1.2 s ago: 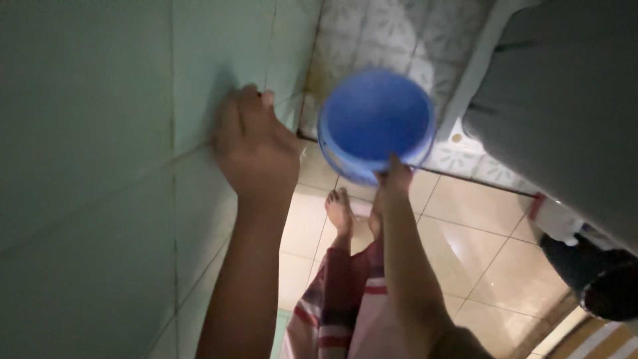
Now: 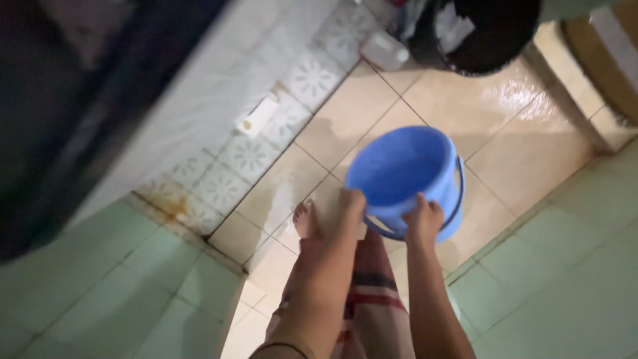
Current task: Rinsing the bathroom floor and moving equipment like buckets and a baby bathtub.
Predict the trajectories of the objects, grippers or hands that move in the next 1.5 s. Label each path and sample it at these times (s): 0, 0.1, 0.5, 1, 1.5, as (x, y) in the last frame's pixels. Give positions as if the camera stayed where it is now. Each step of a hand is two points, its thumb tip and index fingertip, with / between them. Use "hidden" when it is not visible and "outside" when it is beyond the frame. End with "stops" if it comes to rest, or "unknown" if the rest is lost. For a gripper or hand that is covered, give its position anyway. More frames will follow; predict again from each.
blue plastic bucket: (407, 182) (405, 172) (391, 143) (397, 161) (302, 199)
left hand: (358, 196)/(356, 198) (352, 179)/(351, 183) (325, 153)/(327, 156) (313, 167)/(316, 170) (280, 236)/(283, 236)
right hand: (419, 194)/(417, 204) (409, 176)/(406, 186) (360, 123)/(362, 136) (313, 146)/(321, 157) (252, 229)/(270, 232)

